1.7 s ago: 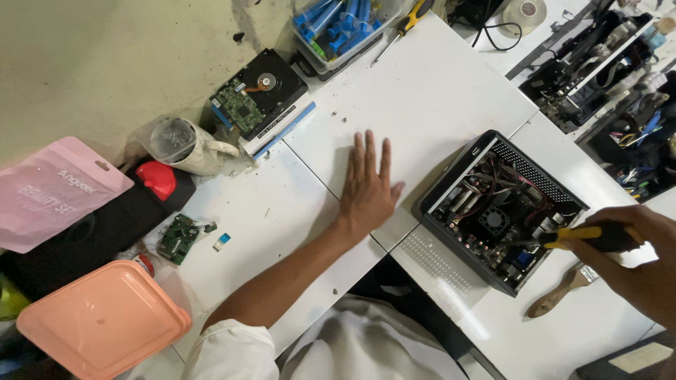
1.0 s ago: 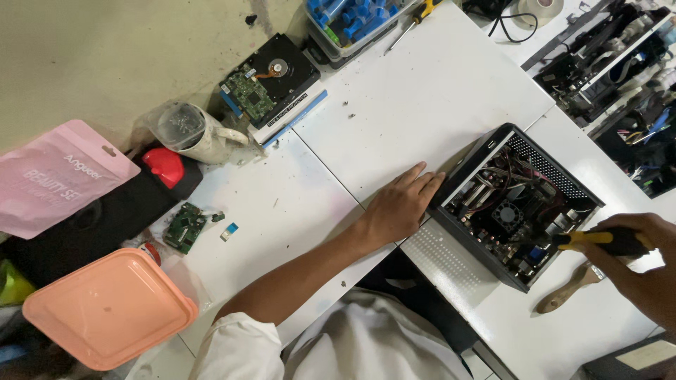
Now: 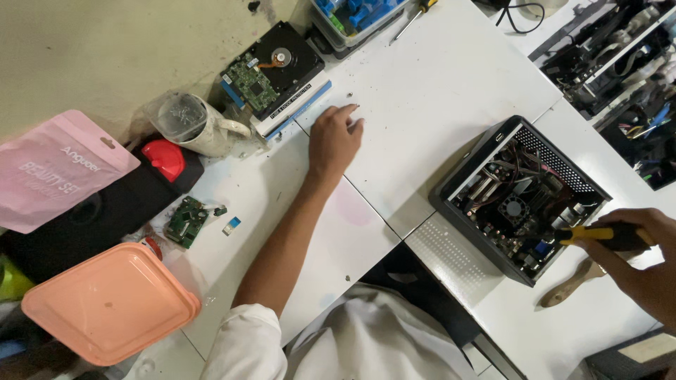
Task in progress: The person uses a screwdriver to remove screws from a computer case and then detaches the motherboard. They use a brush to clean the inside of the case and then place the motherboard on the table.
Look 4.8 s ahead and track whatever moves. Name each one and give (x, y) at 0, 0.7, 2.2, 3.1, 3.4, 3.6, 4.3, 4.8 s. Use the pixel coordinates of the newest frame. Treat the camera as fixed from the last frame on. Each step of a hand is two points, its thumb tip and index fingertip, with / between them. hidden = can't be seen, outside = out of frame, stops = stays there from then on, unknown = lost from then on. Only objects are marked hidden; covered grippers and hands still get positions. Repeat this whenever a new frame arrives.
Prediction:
yellow and black screwdriver: (594, 234) (589, 232) (585, 234) (577, 238) (578, 241) (578, 241) (585, 243) outside
small silver screw: hidden (355, 106) (371, 121) (369, 126) (364, 127) (363, 129) (361, 123) (361, 123)
left hand: (360, 121)/(355, 105) (347, 109)/(353, 100) (369, 127)/(371, 124) (364, 127)/(374, 125) (361, 130)/(369, 126) (360, 129)/(364, 128) (358, 136)/(359, 115) (425, 177)/(429, 168)
right hand: (580, 242)/(600, 221) (576, 239)/(596, 221) (566, 241)/(586, 215) (561, 245)/(578, 225) (563, 247)/(580, 225) (563, 249)/(580, 225) (572, 250)/(589, 232) outside

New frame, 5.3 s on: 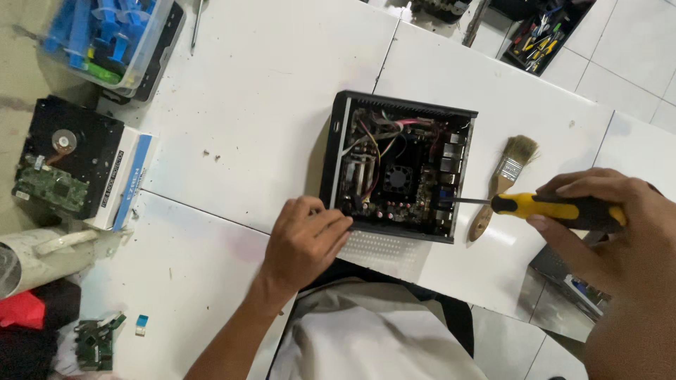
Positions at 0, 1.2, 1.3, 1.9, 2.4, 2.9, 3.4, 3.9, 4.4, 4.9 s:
yellow and black screwdriver: (539, 207) (576, 214) (574, 212) (511, 174) (462, 232) stops
small black computer case: (399, 167) (386, 201) (387, 201) (383, 209) (370, 219) (371, 216) (371, 215) (385, 217) (378, 219) (373, 214)
motherboard with black fan: (399, 177) (406, 213) (405, 214) (398, 218) (393, 233) (371, 229) (368, 223) (378, 228) (381, 233) (381, 233)
red SATA cable: (406, 122) (406, 122) (406, 122) (406, 122) (406, 122) (406, 122) (406, 122) (406, 122) (406, 122) (409, 183)
grey and white case wires: (365, 137) (365, 137) (365, 137) (365, 137) (365, 137) (365, 137) (365, 137) (359, 190) (347, 187) (353, 190)
multicolored power cable: (374, 164) hidden hidden hidden hidden hidden (321, 187) (369, 200) (348, 195) (349, 195)
left hand: (350, 227)/(349, 217) (408, 231)/(409, 164) (405, 235)/(408, 164) (399, 247)/(411, 164) (382, 253)/(425, 178) (346, 253)/(355, 223) (304, 187)/(315, 166) (361, 188)/(375, 146) (327, 194)/(337, 158) (328, 197)/(344, 165)
right hand: (533, 215)/(568, 188) (604, 216)/(640, 211) (597, 213)/(638, 205) (505, 183)/(528, 182) (442, 206)/(451, 180) (378, 249)/(381, 183) (367, 248)/(377, 179) (383, 251)/(387, 183) (451, 178)/(465, 139) (417, 195)/(420, 171)

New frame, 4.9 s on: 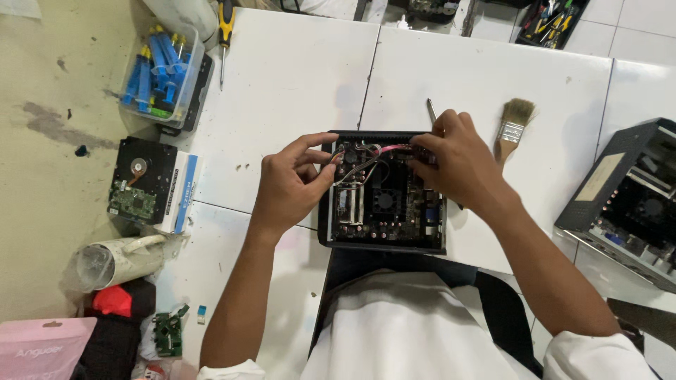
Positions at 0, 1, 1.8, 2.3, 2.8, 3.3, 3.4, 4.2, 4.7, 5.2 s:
red SATA cable: (397, 148) (411, 160) hidden hidden hidden (386, 148) (388, 156) (387, 159) (382, 164) (389, 156)
grey and white case wires: (357, 169) hidden hidden hidden (308, 150) (338, 135) (335, 190) stops
multicolored power cable: (337, 155) hidden hidden hidden (343, 188) (348, 171) (349, 173) (292, 180) (307, 190) (331, 199)
left hand: (328, 168)/(336, 139) (374, 205)/(366, 194) (372, 201)/(360, 205) (389, 193)/(356, 205) (342, 186)/(321, 173) (354, 179)/(342, 164) (355, 181)/(344, 163) (278, 158)/(302, 178) (344, 173)/(327, 117) (351, 162)/(325, 123)
right hand: (416, 165)/(414, 143) (357, 160)/(363, 166) (358, 150)/(363, 150) (351, 170)/(357, 171) (324, 143)/(340, 148) (382, 153)/(373, 139) (386, 164)/(382, 148) (382, 163)/(377, 159) (376, 169)/(371, 163) (387, 161)/(382, 155)

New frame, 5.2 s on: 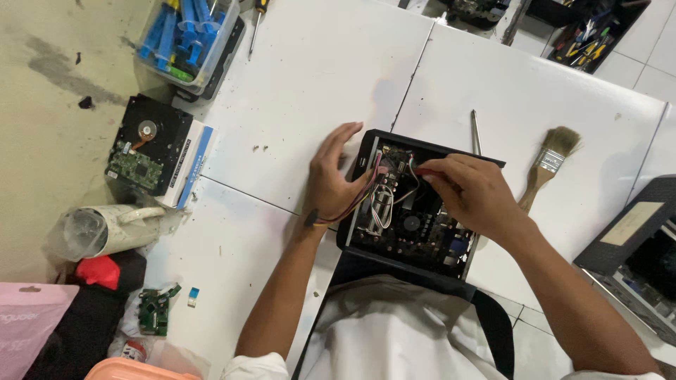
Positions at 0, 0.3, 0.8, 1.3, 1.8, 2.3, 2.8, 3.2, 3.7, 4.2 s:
red SATA cable: (425, 171) (426, 172) (430, 156) (426, 166) (499, 123) (519, 162) (372, 79) (380, 105) stops
grey and white case wires: (381, 207) (391, 211) (365, 193) (335, 184) (334, 175) (329, 182) (322, 184) (318, 183) (320, 174) (327, 173)
multicolored power cable: (354, 205) (373, 217) (371, 188) (380, 190) (380, 190) (380, 190) (380, 190) (380, 190) (397, 222) (414, 207)
left hand: (384, 171)/(361, 124) (385, 219)/(385, 185) (358, 178)/(355, 183) (347, 147)/(352, 155) (357, 145)/(361, 152) (350, 150)/(355, 158) (350, 167)/(352, 162) (352, 163)/(352, 158) (357, 160)/(354, 148) (341, 163)/(341, 165)
right hand: (425, 176)/(420, 170) (425, 176)/(418, 169) (438, 163)/(433, 156) (439, 167)/(430, 169) (511, 113)/(498, 150) (554, 119)/(524, 166) (370, 85)/(378, 89) (403, 155)/(414, 151) (375, 163)/(372, 163) (410, 156)/(411, 165)

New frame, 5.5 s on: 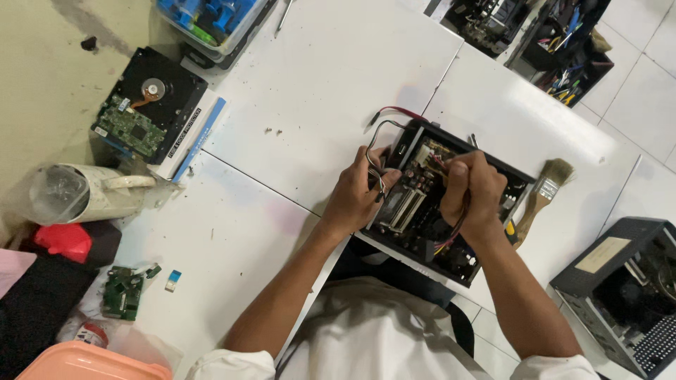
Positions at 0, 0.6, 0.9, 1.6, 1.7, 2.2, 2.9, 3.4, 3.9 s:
small black computer case: (444, 203) (451, 200) (457, 202) (464, 209) (466, 210) (473, 213) (462, 201) (471, 199) (459, 200)
motherboard with black fan: (433, 211) (441, 208) (440, 215) (453, 215) (447, 213) (457, 217) (450, 204) (453, 200) (443, 203)
grey and white case wires: (375, 164) (388, 163) (407, 163) (414, 177) (438, 171) stops
multicolored power cable: (461, 216) (488, 208) (466, 214) (504, 207) (477, 210) (517, 202) (488, 189) stops
left hand: (399, 166)/(382, 169) (398, 174)/(386, 170) (393, 181)/(393, 164) (396, 186)/(387, 177) (393, 190)/(360, 163) (424, 217)/(399, 166) (403, 192)/(393, 164) (409, 186)/(396, 159) (405, 185)/(391, 154)
right hand: (463, 164)/(445, 174) (499, 158)/(470, 165) (460, 159)/(442, 168) (496, 144)/(470, 162) (460, 152)/(452, 169) (493, 142)/(467, 164) (414, 259)/(421, 248) (416, 249)/(421, 242) (443, 230)/(451, 171)

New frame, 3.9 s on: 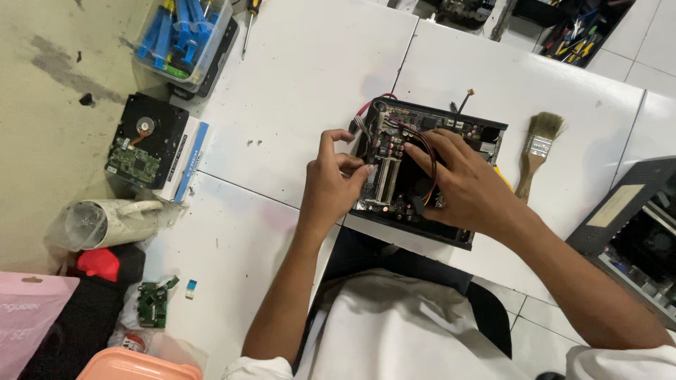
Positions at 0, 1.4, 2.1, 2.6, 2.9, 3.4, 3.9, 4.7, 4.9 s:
small black computer case: (425, 173) (415, 167) (418, 169) (418, 169) (416, 169) (405, 164) (402, 170) (397, 172) (393, 173)
motherboard with black fan: (418, 179) (409, 175) (407, 173) (412, 175) (409, 176) (403, 172) (397, 177) (391, 176) (388, 177)
multicolored power cable: (430, 153) (411, 158) (417, 153) (426, 145) (426, 139) (419, 137) (410, 146) (392, 161) (388, 161)
short cable with white connector: (469, 94) (469, 94) (470, 95) (471, 95) (467, 98) (470, 104) (453, 108) (448, 131) (448, 131)
left hand: (371, 168)/(351, 140) (406, 126)/(386, 95) (400, 122)/(394, 113) (407, 118)/(396, 116) (404, 116)/(393, 113) (401, 108)/(388, 101) (391, 117)/(380, 113) (386, 118)/(376, 116) (388, 124)/(373, 114)
right hand: (420, 205)/(406, 145) (412, 199)/(401, 164) (455, 109)/(446, 109) (456, 108)/(448, 114) (456, 107)/(449, 114) (455, 110)/(450, 126) (448, 110)/(439, 119) (442, 126)/(435, 112) (412, 136)/(413, 113)

